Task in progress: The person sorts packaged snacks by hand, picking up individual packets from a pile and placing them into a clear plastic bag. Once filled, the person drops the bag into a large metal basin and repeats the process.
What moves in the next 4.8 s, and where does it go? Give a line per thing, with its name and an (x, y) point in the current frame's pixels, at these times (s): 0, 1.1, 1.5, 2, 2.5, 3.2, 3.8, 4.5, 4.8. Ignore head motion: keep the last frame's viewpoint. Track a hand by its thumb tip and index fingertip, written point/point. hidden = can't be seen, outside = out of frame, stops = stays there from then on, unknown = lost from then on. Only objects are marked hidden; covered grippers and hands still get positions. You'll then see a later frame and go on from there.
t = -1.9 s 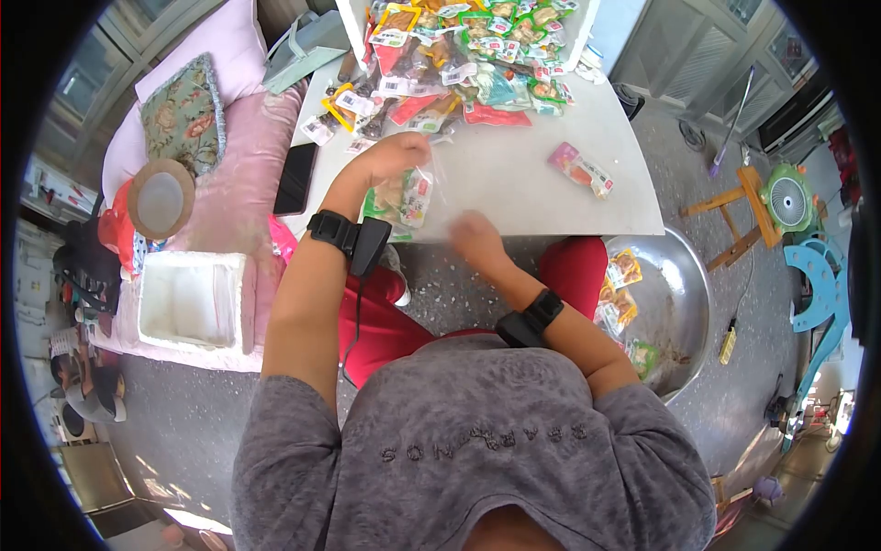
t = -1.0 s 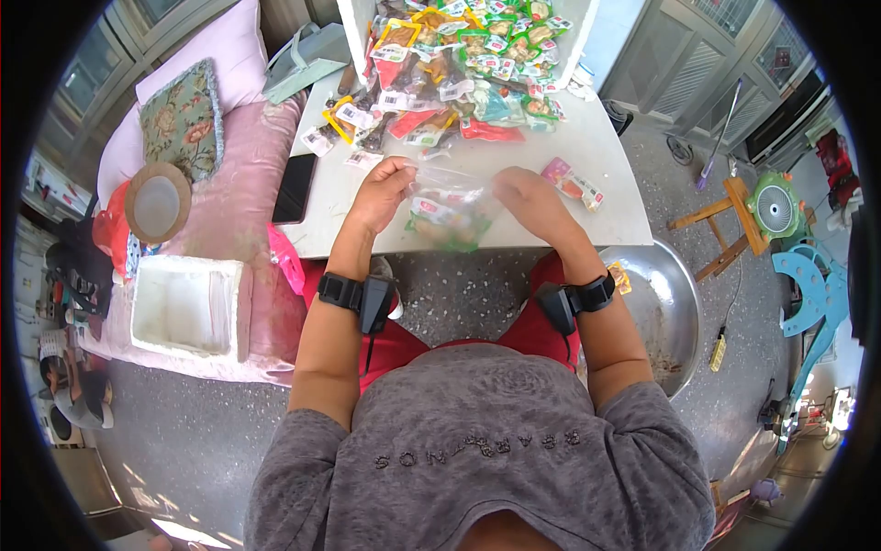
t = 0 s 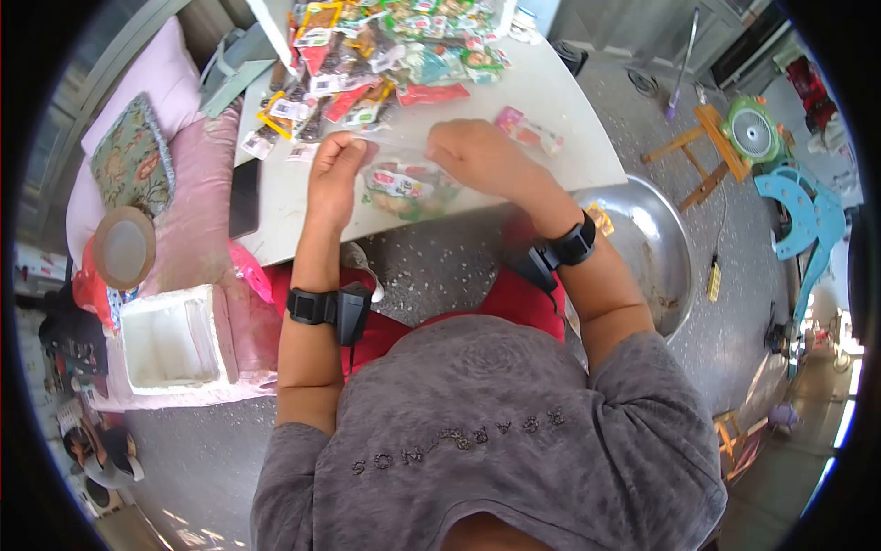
clear bag of green snack packets: (409, 183) (627, 308) (635, 309) (624, 293) stops
clear zip bag: hidden hidden hidden hidden hidden (191, 339) (188, 335) (294, 224) (360, 192)
left hand: (356, 145)/(362, 142) (403, 201)/(402, 196) (411, 202)/(409, 195) (413, 203)/(411, 196) (415, 204)/(412, 203) (193, 322)/(183, 321) (187, 341)/(188, 343) (340, 228)/(339, 230) (383, 226)/(381, 228)
right hand: (433, 152)/(442, 149) (637, 307)/(637, 310) (632, 299)/(637, 300) (583, 302)/(582, 308) (621, 214)/(621, 212) (534, 212)/(535, 204) (519, 210)/(522, 202) (436, 220)/(436, 213) (388, 210)/(385, 212)

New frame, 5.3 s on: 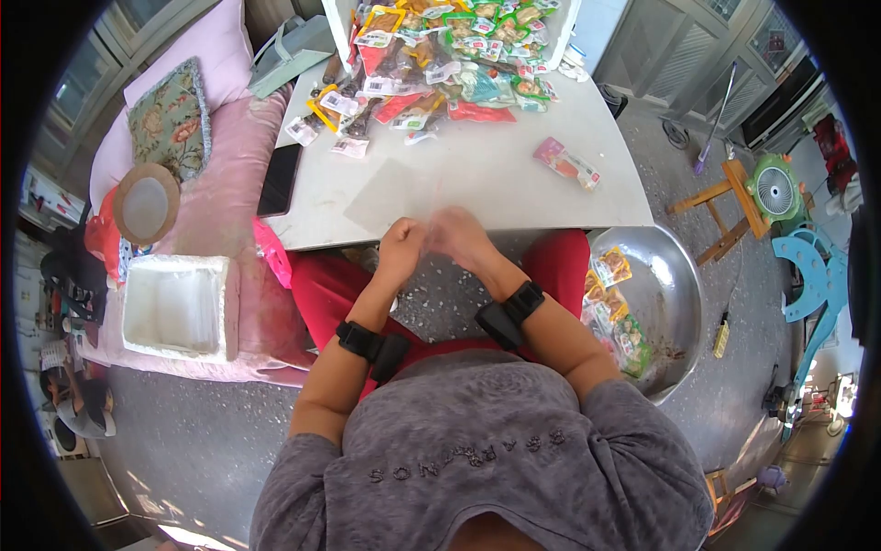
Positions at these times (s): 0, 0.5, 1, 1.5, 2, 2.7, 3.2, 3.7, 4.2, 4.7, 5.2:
clear zip bag: (394, 201) (367, 191) (363, 187) (361, 188) (362, 191) (362, 192) (361, 190) (362, 190) (361, 191) (363, 196) (372, 199)
red snack packet: (482, 113) (482, 113) (482, 113) (477, 125) (497, 170) (491, 176) (488, 187) (460, 191) (462, 212) (471, 193) (458, 191)
left hand: (421, 227)/(425, 235) (386, 212)/(384, 211) (409, 201)/(408, 194) (407, 199)/(407, 192) (408, 199)/(406, 195) (408, 200)/(407, 193) (408, 199)/(406, 192) (408, 200)/(407, 191) (408, 201)/(406, 191) (418, 206)/(417, 196) (434, 210)/(438, 200)
right hand: (438, 214)/(434, 220) (403, 200)/(400, 195) (457, 135)/(458, 135) (467, 141)/(468, 135) (501, 193)/(500, 179) (492, 145)/(500, 150) (503, 190)/(516, 171) (470, 177)/(483, 157) (483, 187)/(484, 188) (503, 177)/(503, 179) (488, 181)/(488, 182)

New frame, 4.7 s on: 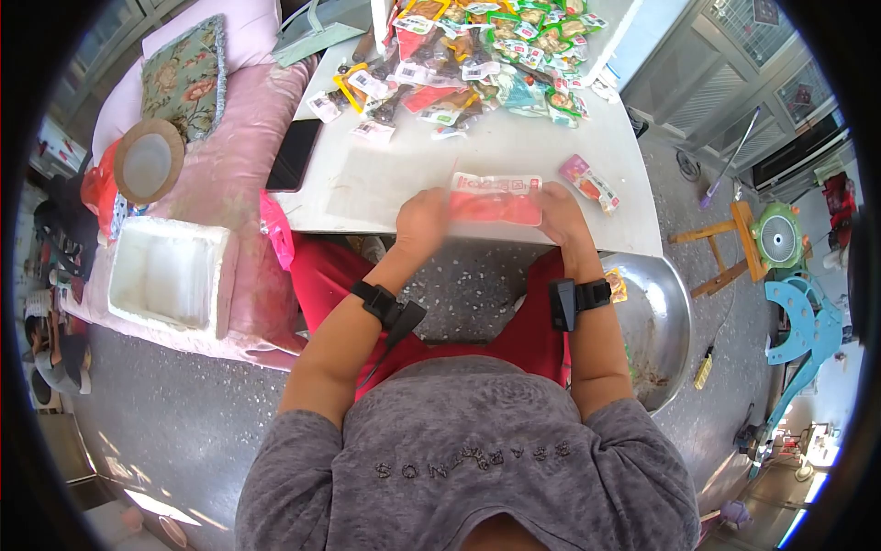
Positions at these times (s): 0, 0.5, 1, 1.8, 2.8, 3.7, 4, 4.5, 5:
clear zip bag: (385, 186) (396, 191) (381, 210) (441, 201) (396, 181) (384, 180) stops
red snack packet: (496, 200) (482, 195) (448, 203) (460, 199) (397, 174) (384, 173) (387, 173) stops
red snack packet: (432, 98) (432, 98) (432, 98) (432, 98) (432, 98) (429, 98) (452, 109) (514, 167) (525, 165)
left hand: (441, 205)/(441, 195) (458, 212)/(464, 203) (446, 208)/(449, 200) (457, 220)/(467, 208) (438, 214)/(444, 205) (427, 211)/(429, 197) (426, 212)/(427, 199) (427, 210)/(427, 194) (429, 207)/(423, 192)
right hand: (532, 190)/(531, 191) (515, 190)/(515, 191) (483, 190)/(483, 190) (495, 193)/(494, 194) (440, 192)/(431, 186) (424, 111)/(422, 104) (480, 95)/(483, 93) (546, 166)/(547, 176) (545, 137)/(542, 133)

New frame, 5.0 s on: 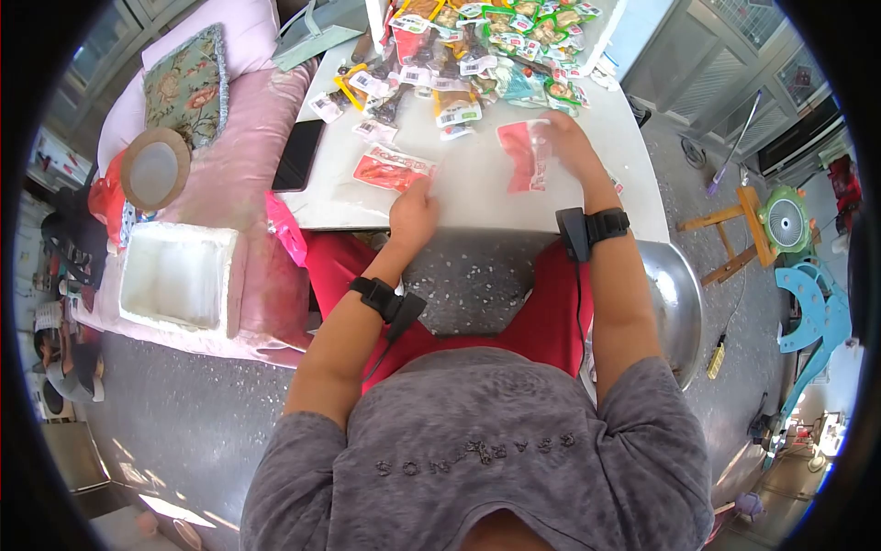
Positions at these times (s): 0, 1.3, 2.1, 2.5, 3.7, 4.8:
red snack packet: (526, 154) (489, 197) (487, 203) (415, 196) (374, 177) (365, 173)
left hand: (432, 200)/(426, 186) (441, 196)/(439, 196) (452, 196)/(448, 193) (460, 195)/(454, 191) (443, 198)/(443, 196) (443, 201)/(442, 194)
right hand: (543, 126)/(541, 122) (517, 218)/(518, 194) (510, 207)/(510, 203) (461, 197)/(453, 198) (482, 108)/(488, 107) (421, 56)/(418, 53)

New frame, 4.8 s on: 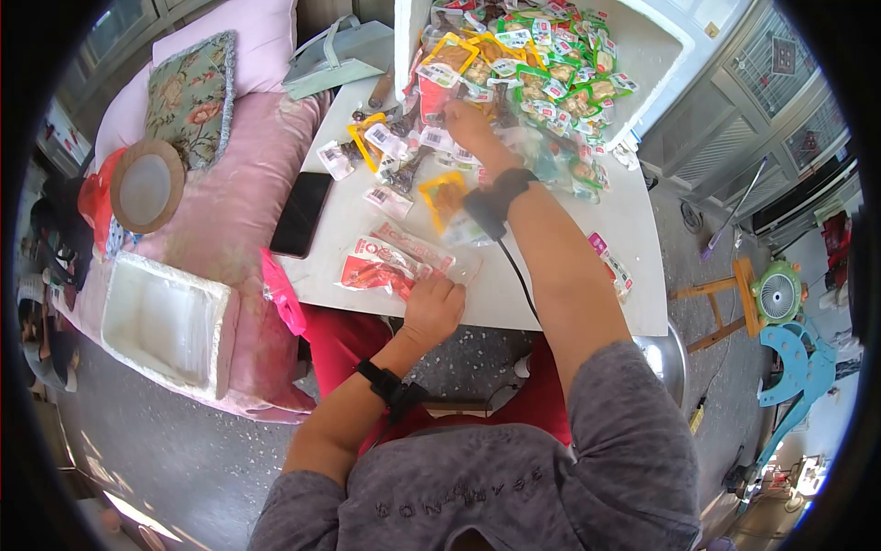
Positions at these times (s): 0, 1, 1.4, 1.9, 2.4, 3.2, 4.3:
clear zip bag: (399, 264) (399, 265) (400, 270) (406, 288) (418, 290) (427, 296) (425, 286)
red snack packet: (413, 249) (412, 251) (416, 255) (423, 270) (433, 274) (441, 278) hidden
red snack packet: (381, 269) (381, 269) (386, 272) (393, 291) (402, 293) hidden hidden
red snack packet: (435, 96) (452, 136) (520, 243) (512, 314) (493, 321) (423, 310) (416, 279)
left hand: (458, 299)/(459, 293) (458, 300)/(458, 294) (459, 296)/(457, 296) (467, 306)/(464, 303) (472, 322)/(470, 319) (487, 335)/(490, 325) (493, 282)/(495, 279)
right hand: (449, 119)/(446, 114) (490, 134)/(488, 136) (560, 242)/(557, 239) (548, 301)/(545, 301) (520, 306)/(519, 302) (480, 295)/(469, 296) (466, 354)/(468, 351)

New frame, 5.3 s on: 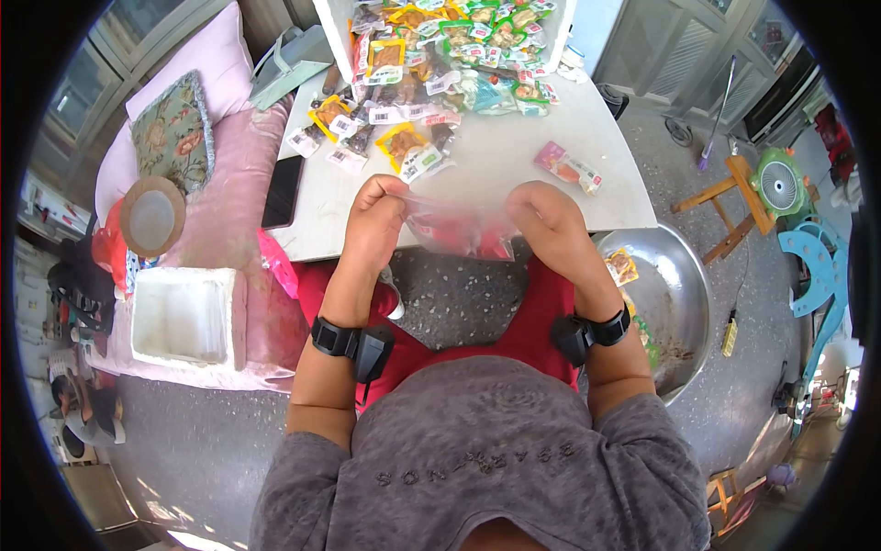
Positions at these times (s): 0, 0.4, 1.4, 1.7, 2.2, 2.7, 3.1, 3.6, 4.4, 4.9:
clear zip bag: (460, 229) (479, 261) (469, 279) (527, 284) (670, 335) (646, 308) (647, 298) stops
left hand: (403, 201)/(403, 189) (420, 240)/(420, 240) (459, 264)/(461, 261) (487, 253)/(491, 249) (453, 282)/(455, 280) (420, 302)/(421, 303) (426, 297)/(425, 298) (399, 270)/(397, 271) (204, 320)/(200, 320) (178, 300)/(183, 300)
right hand: (518, 210)/(516, 209) (533, 228)/(535, 229) (537, 275)/(537, 269) (620, 280)/(620, 276) (691, 313)/(691, 319) (678, 300)/(677, 304) (660, 349)/(658, 352) (635, 265)/(638, 261) (577, 264)/(585, 250) (577, 258)/(583, 247)

